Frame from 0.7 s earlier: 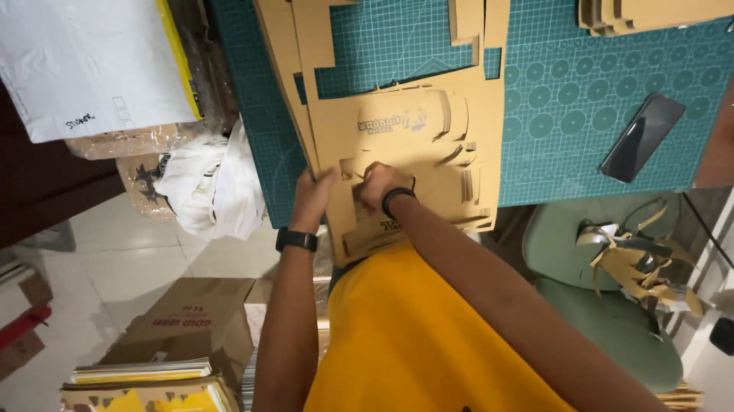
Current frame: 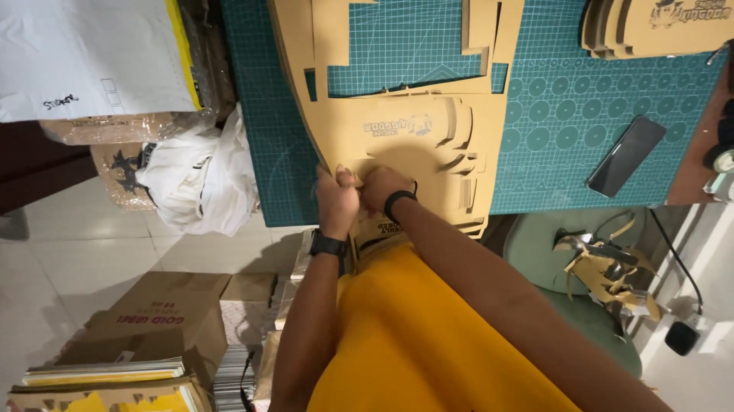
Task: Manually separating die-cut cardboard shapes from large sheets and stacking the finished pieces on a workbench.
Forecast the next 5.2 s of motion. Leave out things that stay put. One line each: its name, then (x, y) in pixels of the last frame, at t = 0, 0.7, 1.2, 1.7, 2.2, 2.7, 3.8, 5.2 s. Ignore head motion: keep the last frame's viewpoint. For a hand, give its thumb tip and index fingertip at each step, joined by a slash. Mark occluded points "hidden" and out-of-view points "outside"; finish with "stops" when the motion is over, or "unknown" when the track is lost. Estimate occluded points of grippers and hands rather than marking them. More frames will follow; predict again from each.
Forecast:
bunch of brown cardboard cutout frames: (327, 111) (349, 112) (334, 109) (339, 120) (376, 120) (311, 124) (308, 132) (225, 161)
stack of printed die-cut cardboard box blanks: (413, 168) (416, 168) (404, 164) (409, 164) (413, 159) (398, 185) stops
left hand: (338, 168)/(335, 168) (345, 168)/(343, 172) (337, 161)/(337, 161) (350, 167)/(356, 178) (383, 218)/(381, 187) (318, 193)/(325, 179) (314, 198)/(316, 194) (199, 251)/(217, 206)
right hand: (365, 197)/(367, 202) (361, 199)/(364, 177) (362, 209)/(366, 201) (367, 144)/(371, 156) (346, 162)/(352, 155) (477, 151)/(488, 144) (426, 145)/(443, 100) (476, 82)/(505, 29)

